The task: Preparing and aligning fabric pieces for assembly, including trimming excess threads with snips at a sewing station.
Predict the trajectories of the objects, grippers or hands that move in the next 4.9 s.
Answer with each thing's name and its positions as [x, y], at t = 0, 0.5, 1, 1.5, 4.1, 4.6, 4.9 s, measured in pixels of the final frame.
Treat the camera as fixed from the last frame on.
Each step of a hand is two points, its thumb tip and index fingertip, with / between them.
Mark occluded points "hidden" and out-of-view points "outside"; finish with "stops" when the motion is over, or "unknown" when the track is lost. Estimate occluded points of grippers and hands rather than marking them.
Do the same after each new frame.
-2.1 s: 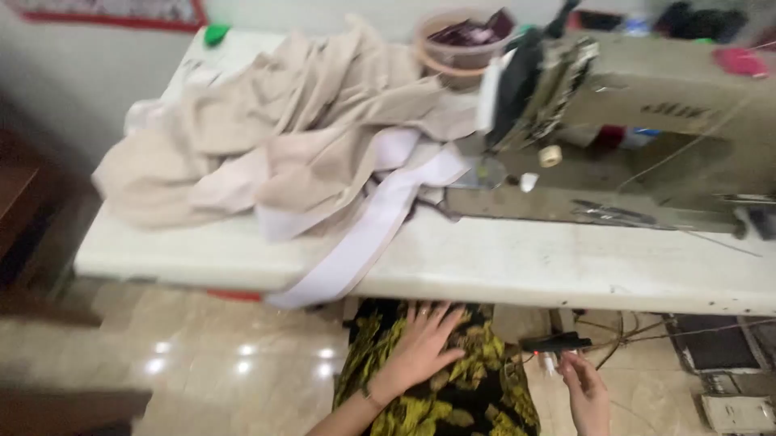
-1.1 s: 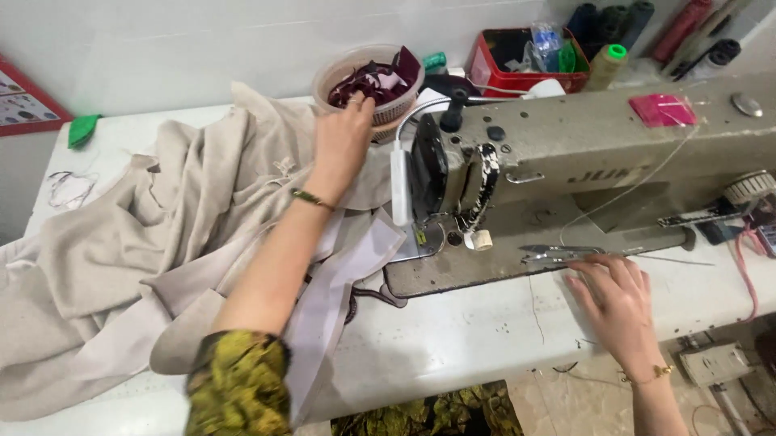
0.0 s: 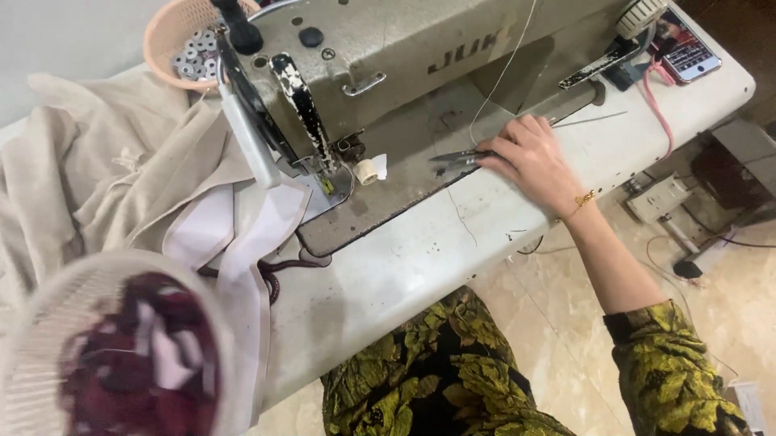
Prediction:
white plastic basket of fabric scraps: [254, 236] [357, 339] [421, 268] [514, 168] stops
metal thread snips: [467, 157] [546, 146] [598, 141] [638, 183] hidden hidden hidden
large beige fabric garment: [91, 182] [91, 182] [91, 182] [91, 182] [91, 182] [91, 182] [30, 285]
long fabric strip with white interfacing: [246, 272] [246, 272] [246, 272] [246, 272] [145, 302] [128, 405] [128, 405]
right hand: [481, 163]/[486, 151] [544, 145]/[548, 150] [612, 128]/[621, 144] [619, 184]/[611, 186] unknown

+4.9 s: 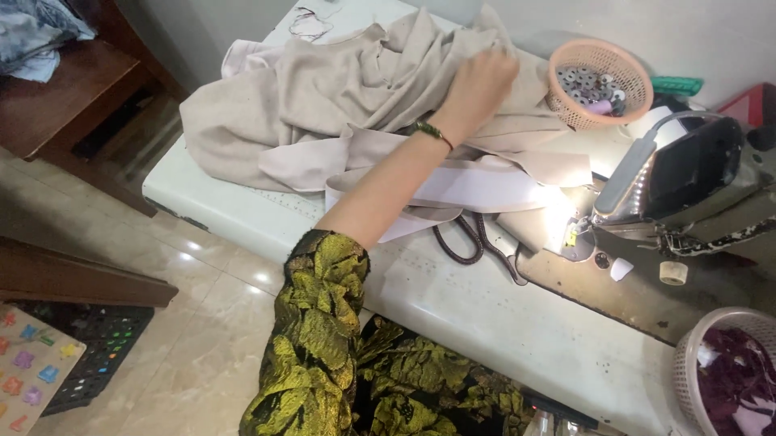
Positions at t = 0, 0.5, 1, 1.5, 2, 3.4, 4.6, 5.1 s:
metal thread snips: hidden [626, 409] [497, 301] [478, 289] [523, 284] [594, 301] outside [673, 396]
large beige fabric garment: [358, 97] [374, 109] [360, 120] [357, 118] [357, 116] [378, 107] stops
left hand: [493, 63]/[503, 73] [539, 224]/[536, 213] [456, 294]/[456, 292] [457, 291]/[460, 289] [456, 255]/[451, 256] [544, 313]/[557, 306] [509, 278]/[517, 267] [377, 229]/[367, 204]

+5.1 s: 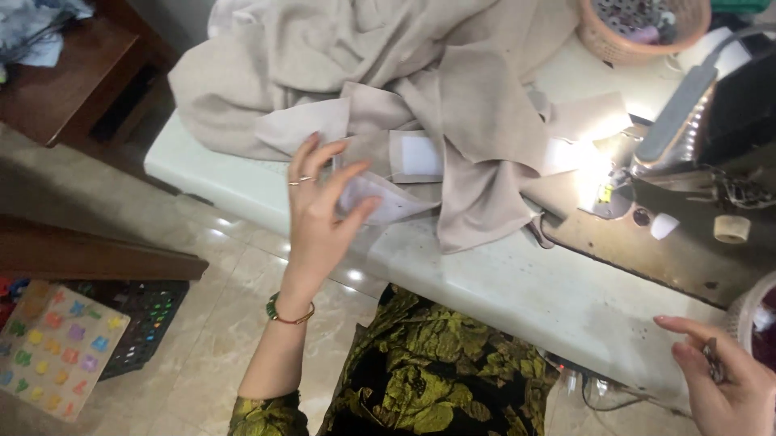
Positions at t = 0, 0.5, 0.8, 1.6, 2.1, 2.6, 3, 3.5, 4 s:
metal thread snips: [713, 361] [665, 347] [663, 343] [637, 327] [657, 331] [685, 337] [714, 344] outside outside
large beige fabric garment: [376, 67] [376, 67] [376, 67] [411, 57] [398, 63] stops
small white fabric piece: outside outside outside outside outside outside [623, 275] outside outside
left hand: [379, 193]/[367, 166] [414, 149]/[408, 149] [373, 28]/[350, 11] [389, 60]/outside outside outside [610, 267]/[621, 260] outside outside
right hand: [681, 338]/[665, 325] [633, 332]/[620, 320] [631, 325]/[619, 313] [619, 325]/[613, 303] [630, 331]/[610, 306] unknown

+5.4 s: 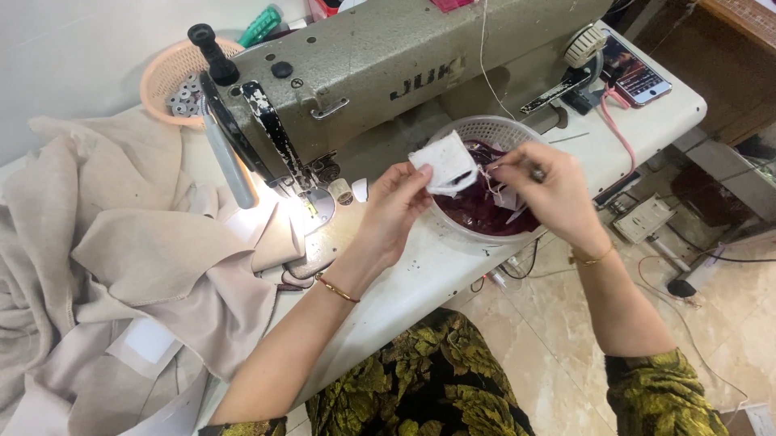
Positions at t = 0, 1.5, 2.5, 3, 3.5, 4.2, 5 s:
metal thread snips: [536, 172] hidden hidden [485, 185] [476, 199] [550, 191] [537, 181]
small white fabric piece: [444, 163] [432, 168] [453, 181] [432, 164] [426, 164] [159, 198] [144, 172]
left hand: [427, 169]/[424, 171] [459, 180]/[444, 173] [468, 200]/[459, 192] [451, 176]/[448, 183] [442, 176]/[438, 181] [166, 200]/[159, 222] [153, 180]/[160, 207]
right hand: [493, 173]/[492, 169] [492, 174]/[488, 184] [485, 169]/[479, 188] [477, 198]/[477, 193] [476, 217]/[477, 206] [535, 195]/[536, 182] [502, 195]/[491, 163]

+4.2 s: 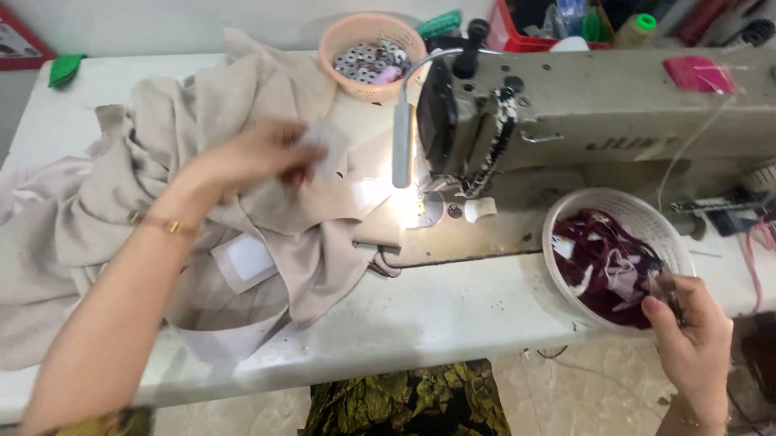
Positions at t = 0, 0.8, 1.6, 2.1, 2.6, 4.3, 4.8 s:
metal thread snips: [673, 303] [690, 293] outside outside [626, 323] hidden hidden
small white fabric piece: [323, 148] [358, 129] outside hidden hidden hidden hidden
left hand: [326, 151]/[312, 168] [366, 139]/[351, 163] [413, 278]/[387, 296] [413, 278]/[391, 301] [619, 303]/[636, 307] [148, 215]/[150, 216] [124, 229]/[110, 250]
right hand: [654, 298]/[660, 287] [638, 288]/[643, 252] outside outside [578, 318]/[582, 294] unknown

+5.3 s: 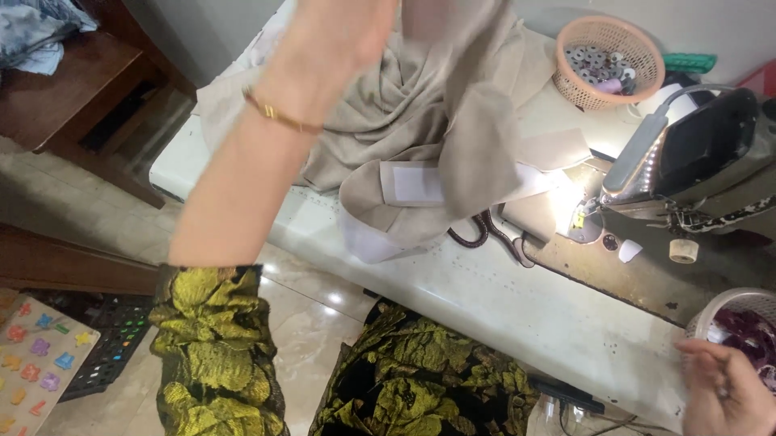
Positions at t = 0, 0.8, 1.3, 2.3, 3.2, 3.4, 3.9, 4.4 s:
white plastic basket of fabric scraps: [740, 339] [740, 339] [740, 339] [716, 337] [746, 327] [746, 327] [746, 327] [720, 332]
metal thread snips: [724, 390] [631, 338] [692, 375] [682, 401] [677, 351] [679, 349] outside [642, 328]
large beige fabric garment: [400, 97] [383, 109] [436, 104] [499, 109] stops
left hand: [446, 3]/[442, 1] [593, 267]/[613, 277] [584, 341]/[577, 352] [693, 318]/[675, 327] [712, 311]/[690, 324] [708, 305]/[687, 319] [720, 311]/[721, 260] [562, 277]/[565, 245]
right hand: [706, 347]/[683, 347] [594, 333]/[603, 331] [671, 352]/[646, 355] [664, 389]/[667, 364] [665, 347]/[656, 345] [674, 345]/[660, 347] [742, 354]/[770, 326] [643, 327]/[640, 313]

